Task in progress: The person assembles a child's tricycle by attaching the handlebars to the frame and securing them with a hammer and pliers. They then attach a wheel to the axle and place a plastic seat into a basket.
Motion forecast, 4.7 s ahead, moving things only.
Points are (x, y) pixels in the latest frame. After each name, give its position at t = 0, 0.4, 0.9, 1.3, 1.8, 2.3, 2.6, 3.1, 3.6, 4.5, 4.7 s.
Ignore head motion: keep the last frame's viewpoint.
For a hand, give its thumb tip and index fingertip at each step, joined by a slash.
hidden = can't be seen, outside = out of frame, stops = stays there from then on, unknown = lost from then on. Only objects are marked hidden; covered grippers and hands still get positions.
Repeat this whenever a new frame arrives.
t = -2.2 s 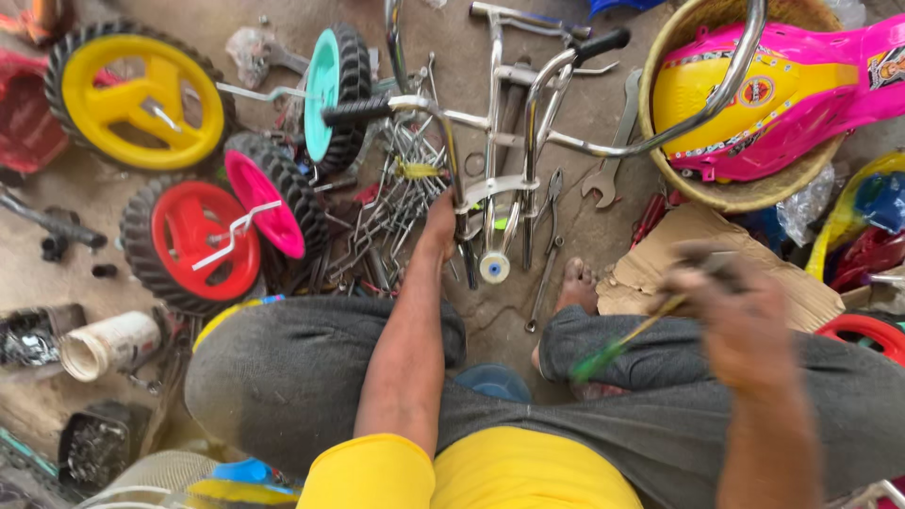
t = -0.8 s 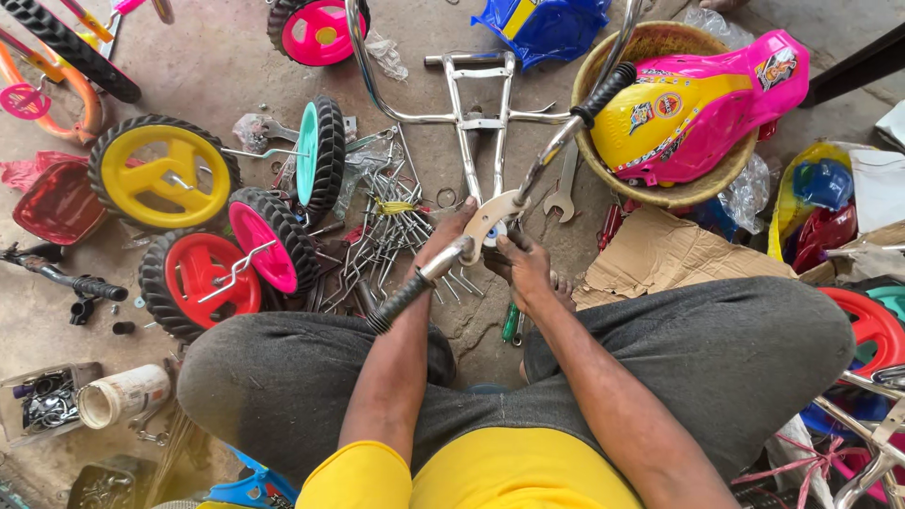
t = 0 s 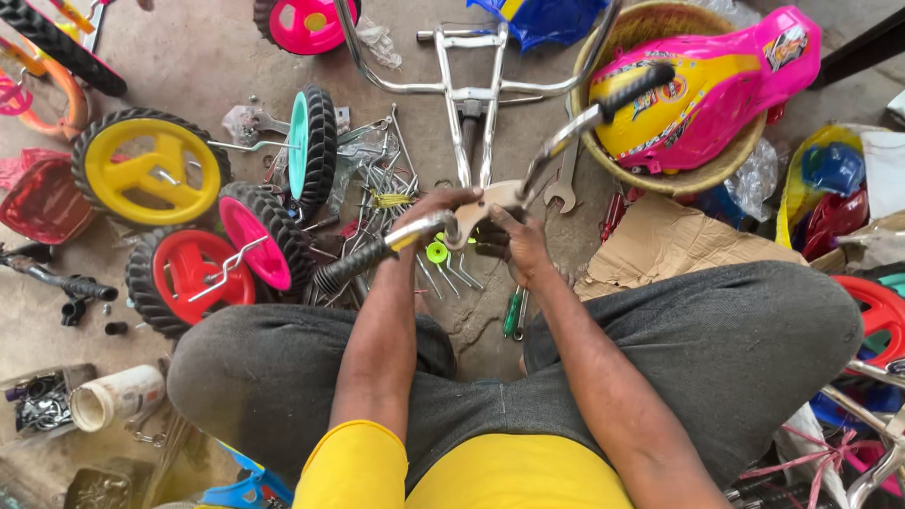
chrome handlebar with black grips: (489, 208) (501, 203) (490, 204) (484, 217) (497, 231) (514, 226) stops
chrome tricycle frame: (474, 93) (480, 90) (475, 92) (472, 101) (502, 108) stops
pink and yellow plastic tricycle body: (696, 96) (696, 96) (696, 96) (696, 96) (696, 96) (696, 96) (696, 96) (696, 96) (731, 120) (891, 193) (870, 142)
left hand: (480, 191)/(486, 206) (487, 188)/(496, 195) (476, 188)/(483, 205) (476, 204)/(473, 219) (435, 191)/(441, 198) (444, 223)/(446, 213) (452, 261)/(445, 261) (553, 314)/(548, 308) (586, 283)/(581, 281) (604, 289)/(597, 284) (603, 289)/(595, 283)
right hand: (494, 209)/(491, 210) (503, 194)/(498, 202) (505, 203)/(493, 210) (508, 220)/(522, 196) (522, 233)/(531, 208) (672, 173)/(684, 149) (718, 207)/(719, 171) (669, 200)/(671, 191) (824, 112)/(846, 113) (880, 297)/(869, 298) (749, 227)/(749, 226)

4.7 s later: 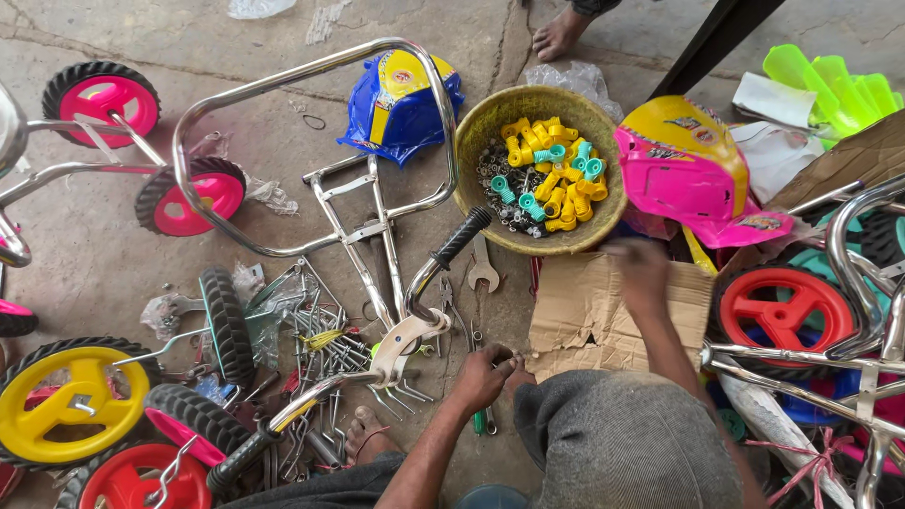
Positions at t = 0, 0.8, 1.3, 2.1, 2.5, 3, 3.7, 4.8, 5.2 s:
pink and yellow plastic tricycle body: (693, 173) (693, 173) (693, 173) (693, 173) (693, 173) (693, 173) (693, 173) (549, 22) hidden
left hand: (515, 362)/(509, 355) (500, 358)/(500, 352) (504, 347)/(502, 341) (468, 388)/(462, 375) (490, 372)/(487, 361) (471, 373)/(466, 362) (468, 371)/(465, 361) (460, 382)/(457, 367) (441, 379)/(437, 375)
right hand: (614, 253)/(616, 251) (512, 207)/(505, 197) (505, 226)/(507, 223) (527, 216)/(528, 211) (508, 218)/(508, 202) (516, 217)/(518, 206) (505, 217)/(504, 206) (583, 125)/(580, 112) (391, 307)/(377, 285)

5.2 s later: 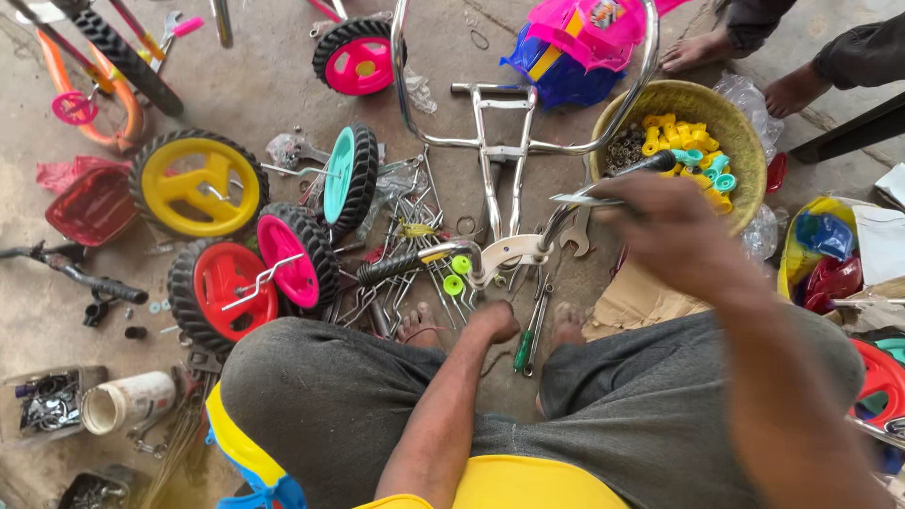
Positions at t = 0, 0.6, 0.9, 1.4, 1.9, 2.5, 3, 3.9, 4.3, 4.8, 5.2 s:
chrome tricycle frame: (503, 148) (503, 148) (498, 148) (500, 149) (505, 146) (505, 142) (512, 138) (510, 133) (512, 131) (507, 128) (504, 127)
small steel bolt: (577, 199) (535, 241) (520, 255) (526, 257) (525, 247) (520, 251) (528, 253) (545, 248) (537, 245) (529, 255) (522, 259)
left hand: (509, 325)/(503, 322) (465, 223)/(466, 231) (499, 224)/(506, 236) (508, 234)/(505, 250) (510, 222)/(510, 246) (510, 223)/(512, 246) (522, 221)/(523, 252) (530, 234)/(531, 251) stops
right hand: (603, 215)/(595, 194) (519, 252)/(516, 244) (532, 268)/(532, 258) (535, 263)/(535, 251) (538, 257)/(535, 242) (536, 253)/(535, 246) (542, 255)/(545, 259) (551, 254)/(554, 248) (544, 250)/(548, 242) (538, 261)/(543, 255) (544, 266)/(540, 268)

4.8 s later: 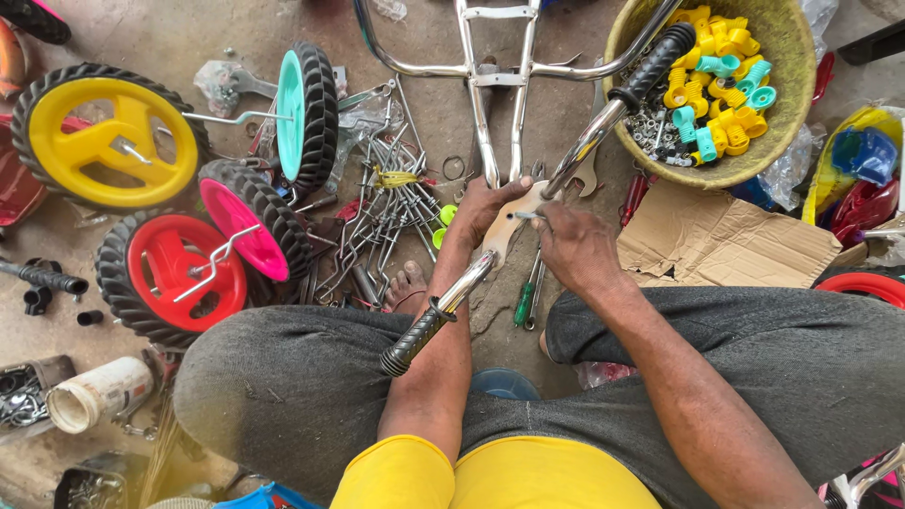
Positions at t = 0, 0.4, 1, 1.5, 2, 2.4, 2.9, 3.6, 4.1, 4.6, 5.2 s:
chrome handlebar with black grips: (512, 221) (512, 220) (512, 223) (520, 211) (509, 214) (509, 219) (537, 197) (445, 379) stops
chrome tricycle frame: (498, 78) (495, 82) (485, 87) (524, 86) (538, 99) (522, 90) (427, 162) stops
stack of blue and yellow plastic bodies: (271, 499) (271, 499) (271, 499) (271, 499) (271, 499) (271, 499) (271, 499) (271, 499) (225, 505) outside (288, 444)
left hand: (530, 183)/(522, 195) (530, 181)/(521, 199) (519, 191)/(508, 192) (507, 198)/(511, 196) (505, 190)/(506, 181) (504, 201)/(511, 205) (500, 168)/(493, 181) (370, 327)/(356, 297) (210, 432)/(216, 451) (176, 391)/(189, 393) outside
right hand: (537, 221)/(542, 212) (543, 222)/(538, 226) (518, 210)/(520, 216) (515, 218)/(511, 214) (513, 218)/(515, 213) (515, 220)/(515, 217) (534, 185)/(521, 165) (331, 369)/(309, 339) (98, 439)/(97, 425) (205, 394)/(204, 374) (329, 317)/(308, 324)

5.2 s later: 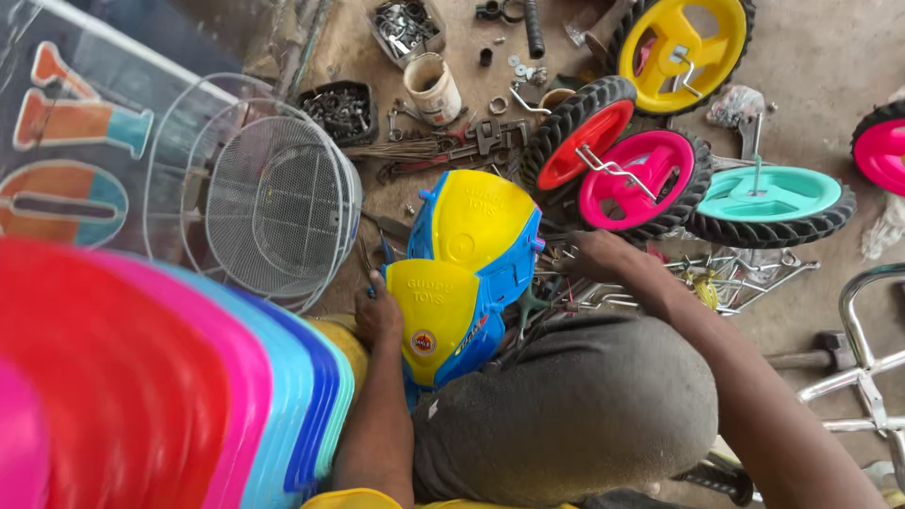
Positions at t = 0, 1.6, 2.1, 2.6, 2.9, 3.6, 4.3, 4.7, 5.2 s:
stack of blue and yellow plastic bodies: (460, 276) (495, 253) outside outside outside outside outside stops
left hand: (373, 280)/(366, 297) (406, 201)/(422, 205) unknown
right hand: (567, 280)/(551, 261) (583, 253)/(582, 214) outside outside outside outside outside outside outside

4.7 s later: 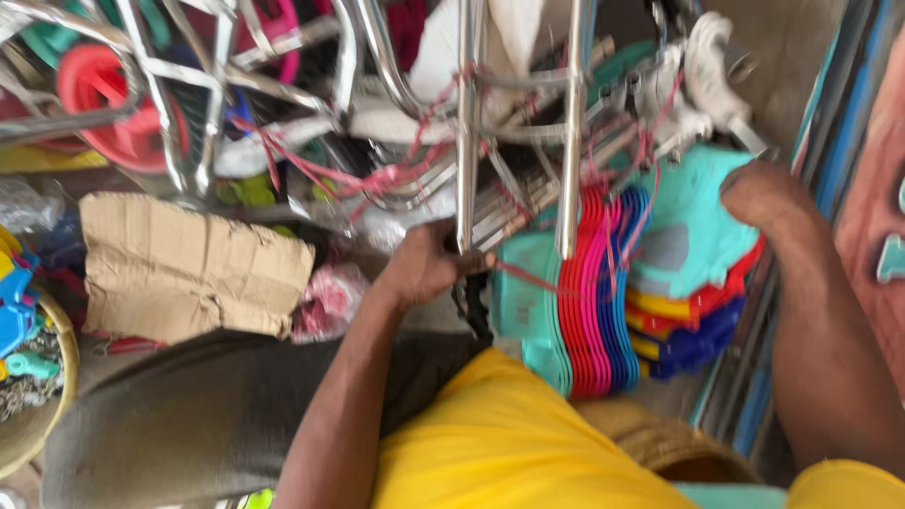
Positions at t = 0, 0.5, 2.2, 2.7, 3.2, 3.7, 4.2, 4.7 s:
stack of teal and red plastic bodies: (693, 233) (688, 187) (120, 52) outside outside outside outside outside
left hand: (488, 262)/(464, 255) (465, 265)/(449, 250) (457, 263)/(450, 254) (245, 354)/(245, 325) outside/(7, 396) outside (64, 327)/(95, 325) outside
right hand: (721, 195)/(721, 197) (765, 153)/(766, 173) outside outside outside (29, 344)/outside (54, 291)/(40, 295) (136, 276)/(120, 267)

